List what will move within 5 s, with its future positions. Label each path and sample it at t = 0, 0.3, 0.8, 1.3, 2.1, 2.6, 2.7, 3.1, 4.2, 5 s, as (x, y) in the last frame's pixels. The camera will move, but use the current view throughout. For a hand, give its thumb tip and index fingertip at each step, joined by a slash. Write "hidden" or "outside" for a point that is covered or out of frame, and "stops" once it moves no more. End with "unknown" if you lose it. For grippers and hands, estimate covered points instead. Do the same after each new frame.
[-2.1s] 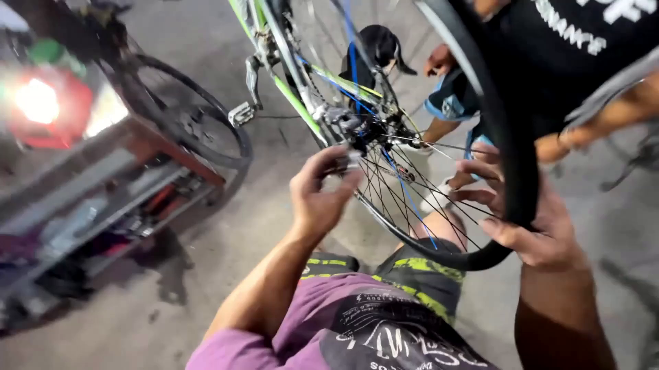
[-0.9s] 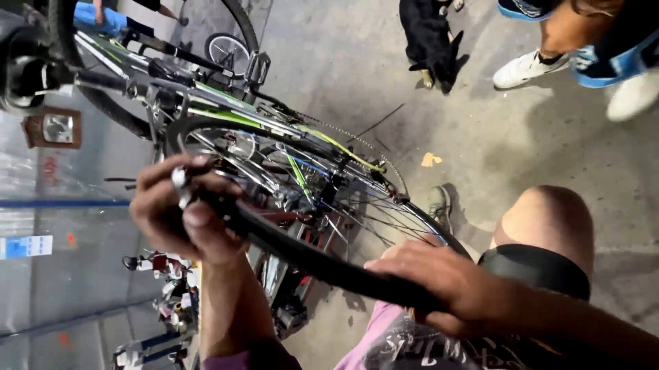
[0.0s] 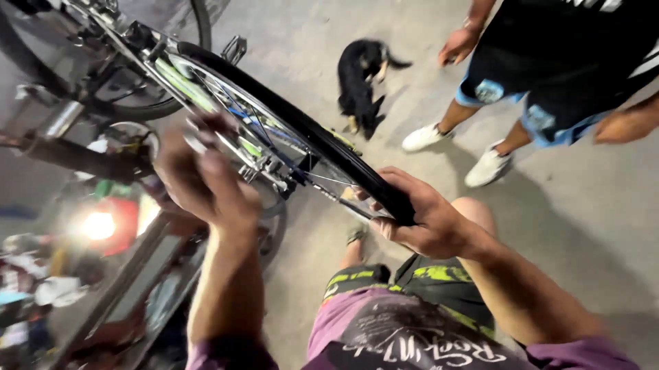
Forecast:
round silver spoke wrench: (201, 136) (296, 181) (283, 150) (261, 134) (278, 199) (294, 205) (293, 203) (283, 187) (251, 134) (234, 140)
black bicycle wheel with blue spokes: (304, 170) (288, 164) (272, 176) (275, 168) (263, 169) (265, 171) (276, 170) (383, 132) (258, 176) (256, 158)
left hand: (209, 158)/(209, 143) (308, 195)/(297, 192) (295, 160)/(287, 157) (271, 141)/(264, 138) (281, 204)/(280, 207) (299, 212)/(295, 211) (294, 209)/(295, 207) (223, 221)/(228, 228) (258, 147)/(254, 134) (247, 148)/(232, 143)
right hand: (380, 220)/(359, 198) (358, 200)/(356, 153) (338, 159)/(338, 118) (327, 127)/(333, 97) (249, 121)/(291, 90) (245, 114)/(290, 92) (262, 106)/(303, 82) outside (273, 134)/(279, 98) (286, 89)/(266, 73)

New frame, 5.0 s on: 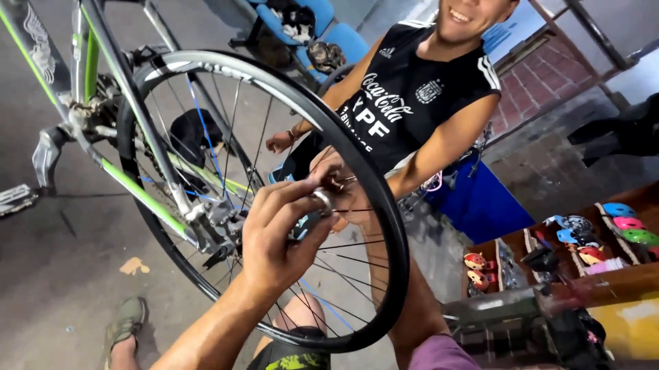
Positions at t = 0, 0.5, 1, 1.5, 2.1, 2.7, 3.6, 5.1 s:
round silver spoke wrench: (322, 200) (332, 197) (344, 192) (347, 190) (343, 186) (347, 195) (345, 197) (348, 203)
black bicycle wheel with blue spokes: (255, 216) (255, 220) (260, 226) (256, 227) (253, 224) (252, 224) (251, 228) (245, 230)
left hand: (337, 215)/(323, 204) (345, 206)/(333, 192) (359, 204)/(344, 188) (358, 200)/(350, 186) (357, 200)/(342, 176) (349, 209)/(343, 186) (351, 216)/(337, 182) (339, 203)/(348, 206)
right hand: (350, 174)/(339, 153) (358, 192)/(346, 173) (399, 185)/(376, 160) (427, 193)/(391, 163) (386, 222)/(383, 167) (383, 229)/(379, 184) (384, 228)/(377, 184) (380, 246)/(372, 183)

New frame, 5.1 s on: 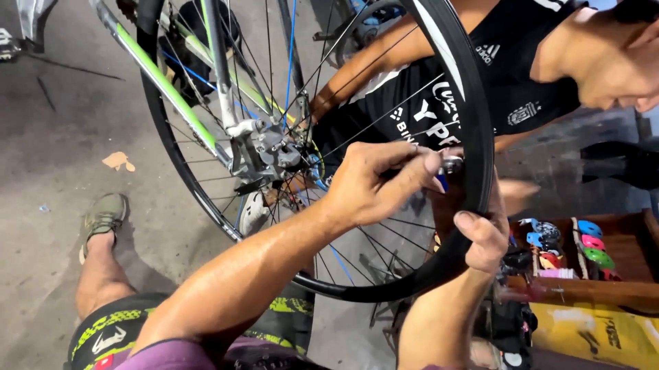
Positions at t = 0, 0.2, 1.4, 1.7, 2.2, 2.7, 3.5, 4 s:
round silver spoke wrench: (448, 161) (444, 169) (442, 174) (443, 175) (443, 182) (441, 206) (425, 198) (406, 187)
left hand: (439, 158)/(444, 165) (445, 191)/(443, 154) (441, 180)/(437, 163) (441, 179)/(440, 153) (442, 202)/(443, 164) (447, 230)/(454, 193) (432, 216)/(427, 182) (421, 209)/(404, 172)
right hand: (454, 218)/(469, 145) (457, 224)/(473, 154) (448, 224)/(464, 156) (446, 224)/(469, 161) (447, 233)/(466, 167) (424, 244)/(446, 193) (453, 222)/(472, 173) (460, 204)/(477, 159)

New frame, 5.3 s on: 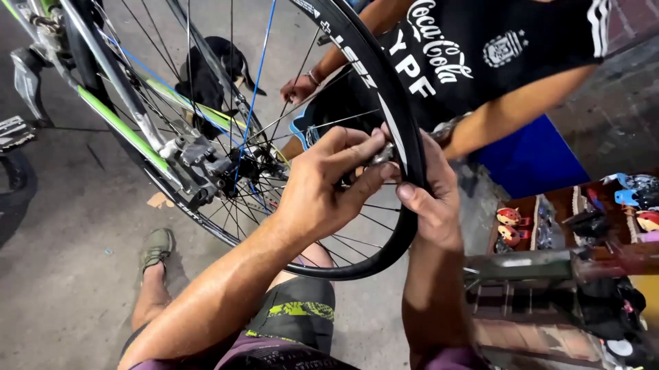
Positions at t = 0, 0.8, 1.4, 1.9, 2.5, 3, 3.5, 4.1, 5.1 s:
round silver spoke wrench: (382, 156) (378, 164) (376, 164) (381, 171) (381, 180) stops
black bicycle wheel with blue spokes: (250, 164) (244, 166) (244, 166) (247, 164) (243, 164) (240, 166) stops
left hand: (389, 172)/(386, 135) (383, 186)/(371, 147) (378, 182)/(368, 149) (372, 176)/(377, 157) (375, 199)/(373, 165) (380, 195)/(374, 178) (369, 164)/(367, 152) (375, 193)/(365, 154) (375, 200)/(367, 159)
right hand: (401, 187)/(407, 127) (412, 191)/(412, 141) (413, 194)/(419, 143) (410, 207)/(426, 146) (406, 214)/(415, 173) (402, 211)/(412, 159) (399, 211)/(416, 152) (405, 210)/(414, 169) (399, 208)/(409, 168)

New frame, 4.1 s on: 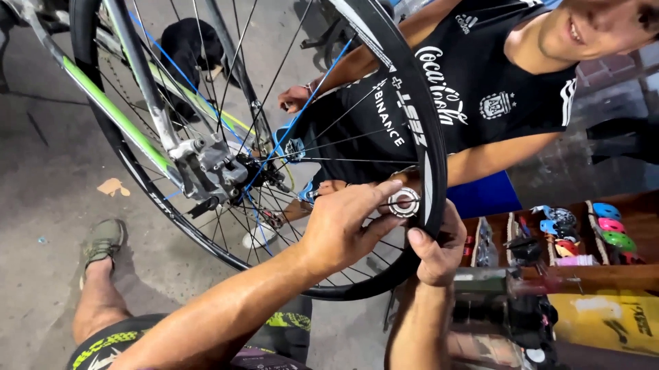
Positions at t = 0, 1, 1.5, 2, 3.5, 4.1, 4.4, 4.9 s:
round silver spoke wrench: (404, 202) (404, 204) (402, 210) (403, 209) (411, 192) (407, 165) (404, 167) (405, 172)
black bicycle wheel with blue spokes: (255, 172) (253, 172) (257, 173) (258, 176) (252, 177) (272, 166) stops
left hand: (401, 216)/(400, 180) (398, 221)/(398, 184) (400, 223)/(400, 194) (401, 221)/(403, 191) (421, 215)/(413, 170) (422, 182)/(405, 146) (415, 181)/(405, 146) (408, 184)/(407, 147)
right hand: (413, 231)/(425, 194) (413, 230)/(425, 193) (415, 235)/(437, 187) (419, 240)/(432, 198) (419, 206)/(439, 152) (423, 194)/(434, 147) (415, 195)/(430, 147) (399, 206)/(405, 164)

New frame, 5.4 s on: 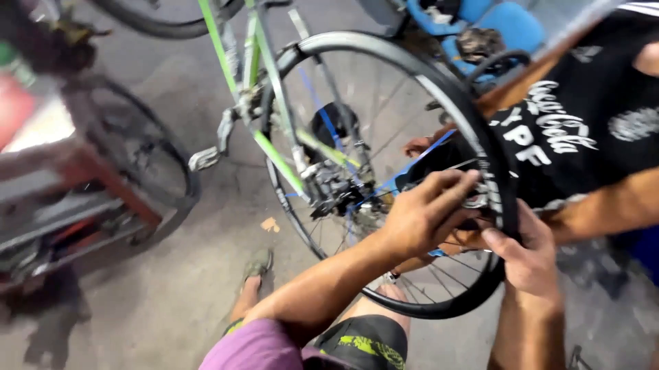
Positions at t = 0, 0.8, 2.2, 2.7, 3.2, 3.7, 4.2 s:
left hand: (468, 210)/(475, 174) (465, 211)/(458, 171) (475, 208)/(476, 176) (463, 184)/(464, 203) (470, 215)/(468, 185) (471, 191)/(469, 195) (468, 217)/(458, 182)
right hand: (487, 230)/(483, 206) (482, 226)/(492, 184) (476, 237)/(487, 195) (478, 236)/(496, 180) (495, 238)/(506, 195) (496, 242)/(509, 191) (497, 245)/(511, 192)

